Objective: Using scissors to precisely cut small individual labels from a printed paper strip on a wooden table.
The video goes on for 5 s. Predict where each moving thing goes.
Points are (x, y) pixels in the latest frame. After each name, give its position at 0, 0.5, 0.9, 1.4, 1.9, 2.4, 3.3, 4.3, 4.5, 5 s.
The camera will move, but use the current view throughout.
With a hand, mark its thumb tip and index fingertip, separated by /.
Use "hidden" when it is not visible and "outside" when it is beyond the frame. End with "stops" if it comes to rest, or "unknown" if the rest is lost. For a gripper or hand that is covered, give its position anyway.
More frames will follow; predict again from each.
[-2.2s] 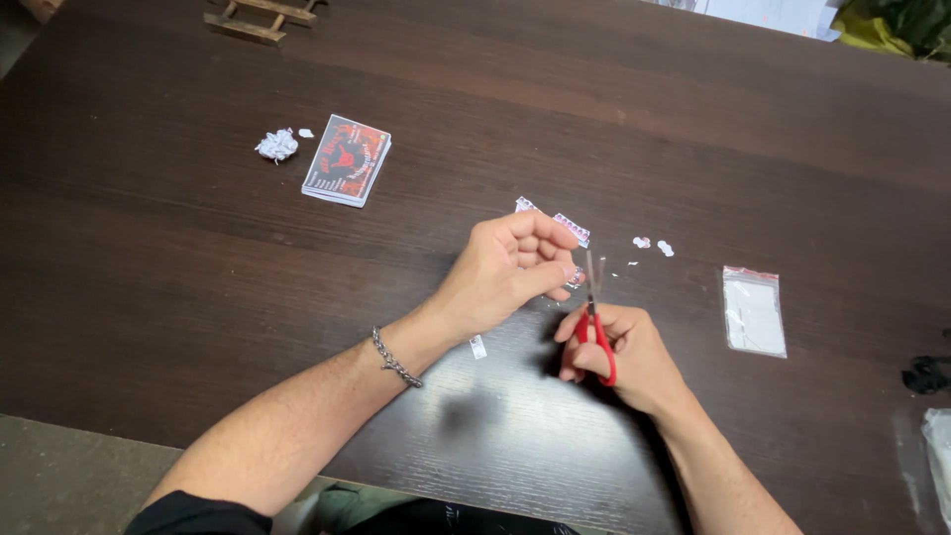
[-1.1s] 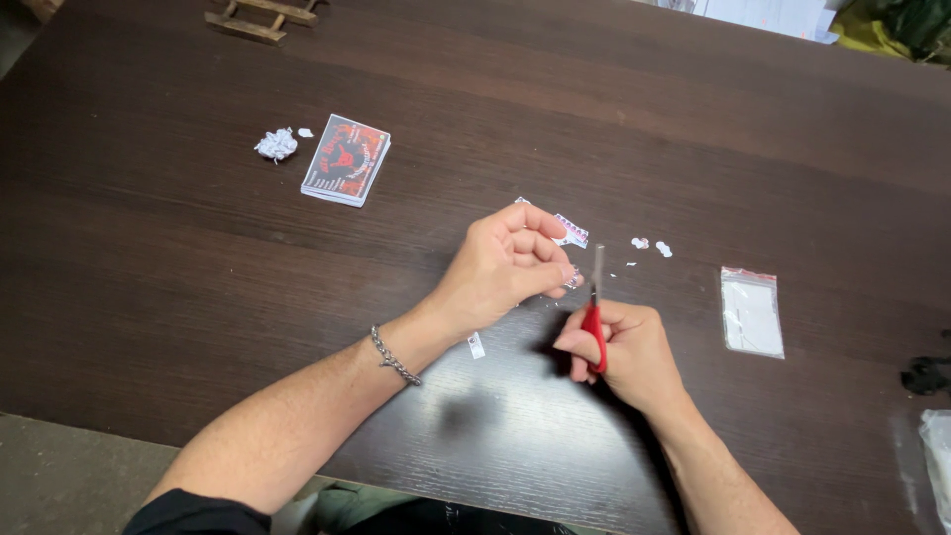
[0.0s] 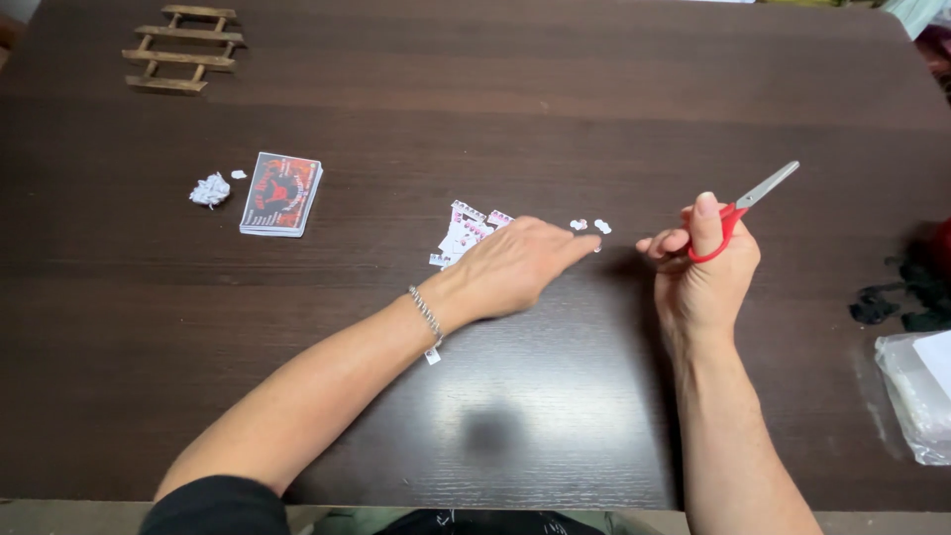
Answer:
red-handled scissors: (731, 215) (637, 241) (585, 266) (563, 268) (572, 260) (537, 293) (513, 310) stops
printed paper label strip: (432, 354) (432, 354) (439, 344) (447, 341) (455, 338) stops
small purple-printed paper label: hidden hidden hidden hidden hidden (459, 252) (504, 268) (497, 267) stops
left hand: (554, 259)/(594, 246) (400, 310)/(430, 257) (412, 337)/(442, 321) (440, 273)/(449, 275) (460, 284)/(465, 263) (455, 252)/(460, 238) (496, 275)/(504, 267) (488, 269)/(497, 268) (489, 268)/(498, 267) (496, 282)/(507, 280)
right hand: (708, 195)/(687, 214) (603, 238)/(604, 212) (546, 284)/(550, 237) (522, 291)/(523, 266) (528, 280)/(530, 263) (499, 324)/(502, 297) (477, 341)/(478, 330) (476, 354)/(482, 341) (475, 351)/(476, 330) (477, 343)/(477, 329)

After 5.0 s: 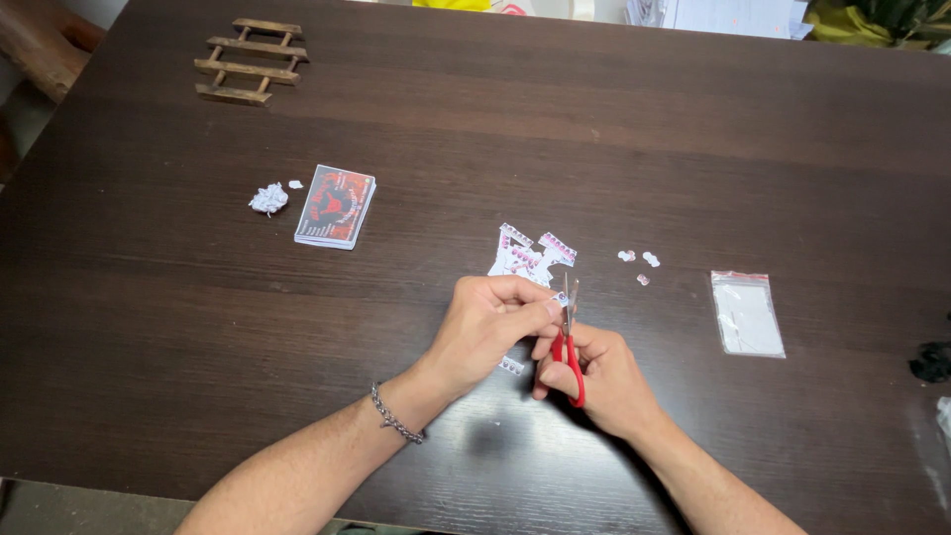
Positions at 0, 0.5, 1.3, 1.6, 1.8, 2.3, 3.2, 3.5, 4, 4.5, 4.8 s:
red-handled scissors: (566, 340) (567, 339) (575, 342) (580, 339) (608, 330) (565, 350) stops
left hand: (562, 314)/(572, 313) (557, 313)/(567, 312) (546, 297)/(551, 295) (547, 300)/(553, 296) (547, 299)/(547, 292) (541, 307)/(541, 269) (545, 312)/(540, 275) (539, 307)/(535, 271) (544, 313)/(535, 280) stops
right hand: (532, 371)/(530, 356) (533, 366)/(535, 363) (545, 381)/(541, 364) (544, 384)/(546, 370) (570, 376)/(562, 346) (537, 400)/(540, 366) (536, 389)/(543, 377) (536, 388)/(542, 379) (532, 381)/(537, 372) (530, 380)/(546, 385) (528, 376)/(546, 384)

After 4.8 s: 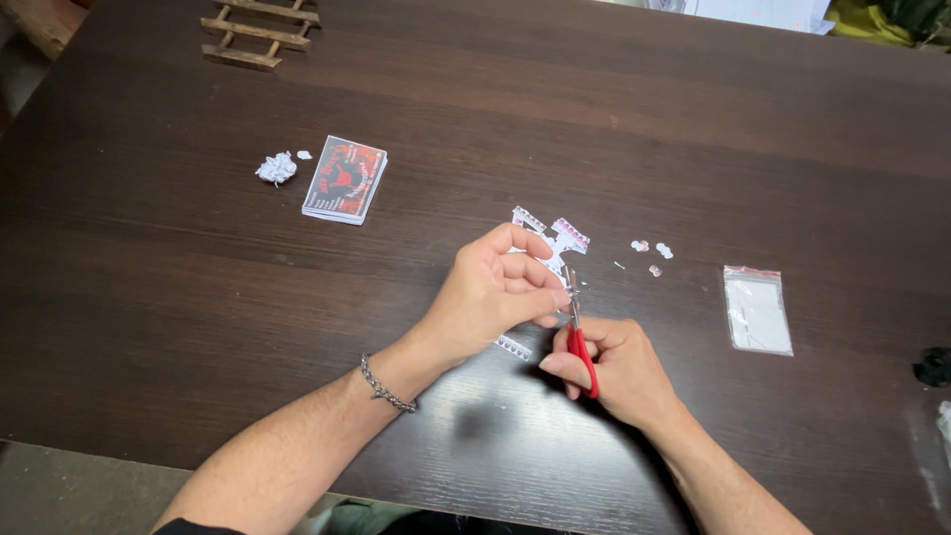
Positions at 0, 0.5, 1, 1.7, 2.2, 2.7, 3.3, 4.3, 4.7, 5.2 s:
left hand: (560, 301)/(550, 259) (554, 287)/(539, 248) (553, 290)/(541, 251) (550, 281)/(556, 265) (566, 295)/(565, 261) (563, 294)/(561, 270) (554, 287)/(553, 255) stops
right hand: (537, 361)/(554, 371) (537, 364)/(560, 376) (537, 368)/(554, 374) (559, 360)/(552, 336) (540, 362)/(544, 348) (537, 356)/(548, 358) (555, 383)/(556, 361) (542, 368)/(551, 364) (535, 363)/(543, 362) (539, 354)/(551, 363)

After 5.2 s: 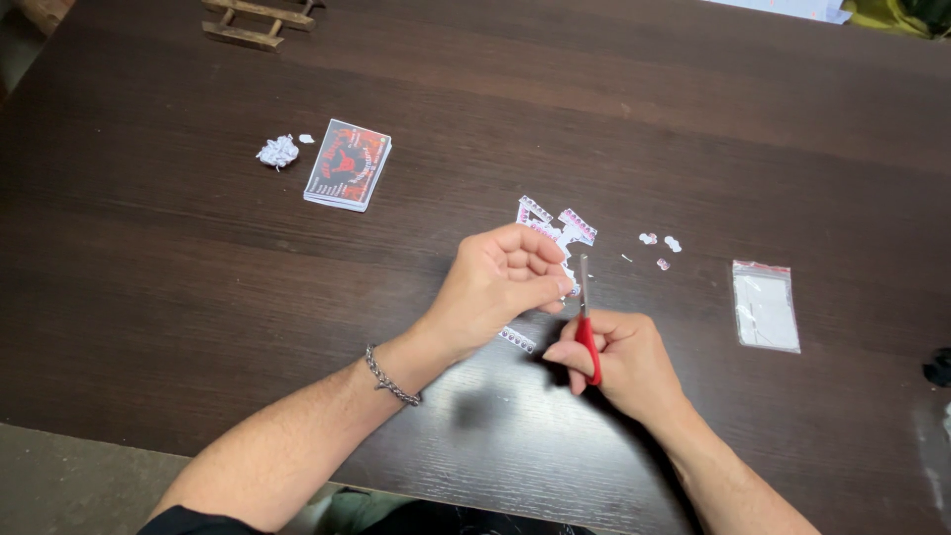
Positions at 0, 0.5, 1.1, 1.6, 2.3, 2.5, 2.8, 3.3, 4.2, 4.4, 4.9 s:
red-handled scissors: (585, 322) (583, 331) (579, 332) (590, 333) (845, 264) (869, 265) (790, 270) (710, 267) (628, 295) (624, 293) (636, 290)
small purple-printed paper label: (572, 287) (567, 280) (567, 293) (564, 298) (627, 308) (669, 277) (692, 246) stops
small white paper label: hidden hidden hidden hidden hidden hidden (578, 300) (577, 298) (581, 281) (585, 295) (583, 299)
left hand: (563, 286)/(561, 261) (558, 281)/(560, 240) (558, 290)/(556, 247) (557, 295)/(555, 247) (629, 305)/(640, 272) (669, 267)/(688, 235) (599, 268)/(621, 231) (543, 335)/(567, 308) (576, 278)/(564, 233) (580, 298)/(575, 246) (576, 301)/(572, 252)
right hand: (544, 347)/(556, 357) (549, 374)/(551, 357) (542, 366)/(549, 363) (556, 369)/(570, 369) (788, 248)/(775, 274) (867, 253)/(802, 241) (734, 257)/(730, 273) (659, 262)/(661, 271) (583, 314)/(591, 286) (578, 311)/(591, 278) (589, 307)/(606, 274)

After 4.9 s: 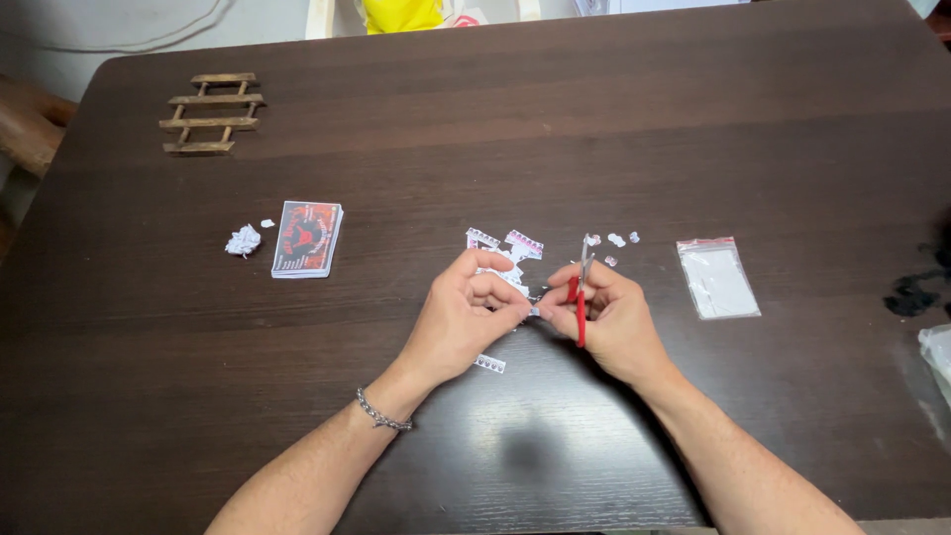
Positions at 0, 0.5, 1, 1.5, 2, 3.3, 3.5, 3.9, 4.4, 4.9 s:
red-handled scissors: (580, 291) (578, 290) (582, 286) (535, 328) (537, 327) stops
small white paper label: (533, 311) (533, 304) (534, 301) (519, 289) stops
left hand: (522, 314)/(511, 270) (523, 310)/(509, 271) (528, 308)/(535, 305) (518, 295)/(526, 293) (518, 295)/(525, 295) (503, 287)/(511, 288) (503, 287)/(511, 288) (506, 287)/(512, 285) (508, 291)/(515, 288) (512, 296)/(519, 291)
right hand: (540, 317)/(550, 282) (540, 317)/(550, 282) (542, 310)/(551, 278) (510, 361)/(511, 354) (507, 357)/(517, 362) (507, 362)/(525, 372) stops

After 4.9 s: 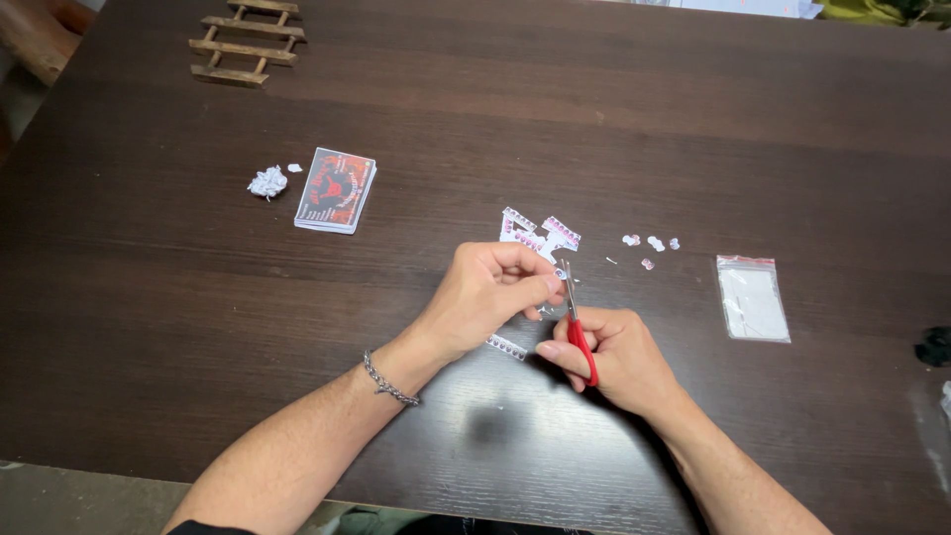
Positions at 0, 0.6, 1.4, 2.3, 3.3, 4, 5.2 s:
red-handled scissors: (575, 325) (573, 327) (572, 328) (571, 332) (573, 332) (571, 334) (613, 298)
small white paper label: (562, 273) (560, 273) (554, 280) (557, 293) (560, 290) (557, 303) (558, 307)
left hand: (557, 284)/(563, 280) (554, 278)/(560, 275) (546, 279)/(553, 274) (552, 297)/(559, 291) (553, 297)/(560, 295) (549, 312)/(556, 311) (546, 313)/(545, 316)
right hand: (538, 348)/(556, 362) (535, 352)/(555, 365) (537, 357)/(549, 363) (536, 360)/(550, 368) (539, 365)/(544, 359) (538, 364)/(547, 366) (565, 321)/(580, 283)

